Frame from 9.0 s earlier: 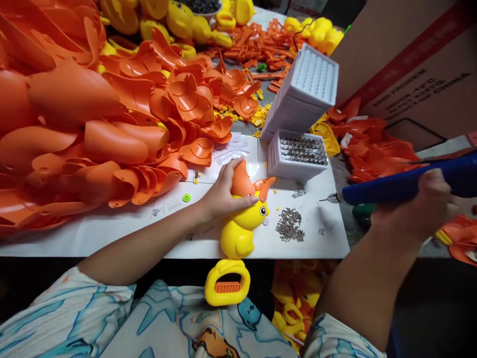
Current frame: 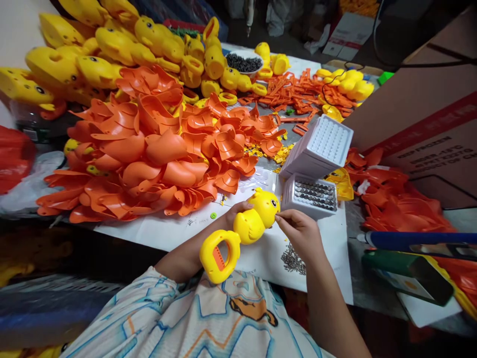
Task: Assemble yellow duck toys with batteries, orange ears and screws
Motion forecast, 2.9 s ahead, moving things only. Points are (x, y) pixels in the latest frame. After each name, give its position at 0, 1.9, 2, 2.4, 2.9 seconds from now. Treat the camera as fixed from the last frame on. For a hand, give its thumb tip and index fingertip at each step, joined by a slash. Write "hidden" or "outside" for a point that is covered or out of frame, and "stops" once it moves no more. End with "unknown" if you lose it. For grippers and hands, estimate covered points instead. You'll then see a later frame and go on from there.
yellow duck toy with handle: (247, 227) (230, 219) (242, 217) (249, 218) (202, 215)
right hand: (277, 216)/(274, 219) (267, 225)/(268, 216) (277, 240)/(276, 229) (280, 283)/(272, 268) (260, 173)/(256, 170)

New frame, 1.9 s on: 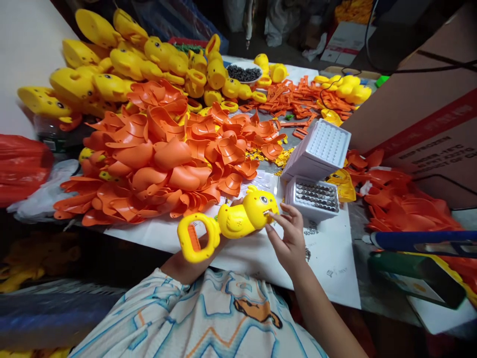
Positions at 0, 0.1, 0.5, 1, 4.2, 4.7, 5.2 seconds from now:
yellow duck toy with handle: (233, 221) (244, 219) (251, 219) (206, 217) (185, 242) (198, 250) (191, 245)
small orange curved beak piece: (248, 170) (248, 170) (248, 170) (248, 170) (236, 190) (252, 228) (240, 208)
right hand: (269, 226)/(269, 217) (278, 240)/(277, 229) (282, 280)/(275, 267) (261, 176)/(258, 174) (248, 198)/(246, 186) (245, 243)/(253, 238) (254, 221)/(262, 214)

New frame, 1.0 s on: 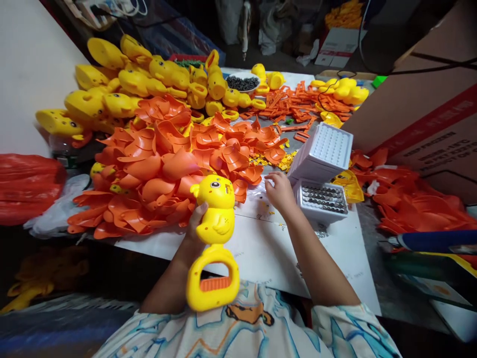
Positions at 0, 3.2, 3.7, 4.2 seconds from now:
yellow duck toy with handle: (216, 225) (196, 251) (210, 259) (201, 254)
small orange curved beak piece: (252, 176) (243, 196) (264, 235) (249, 214)
left hand: (205, 200)/(225, 198) (193, 224)/(229, 215) (211, 226)/(244, 238) (200, 224)/(233, 224)
right hand: (267, 181)/(263, 179) (256, 204)/(253, 192) (257, 249)/(264, 245) (263, 227)/(270, 219)

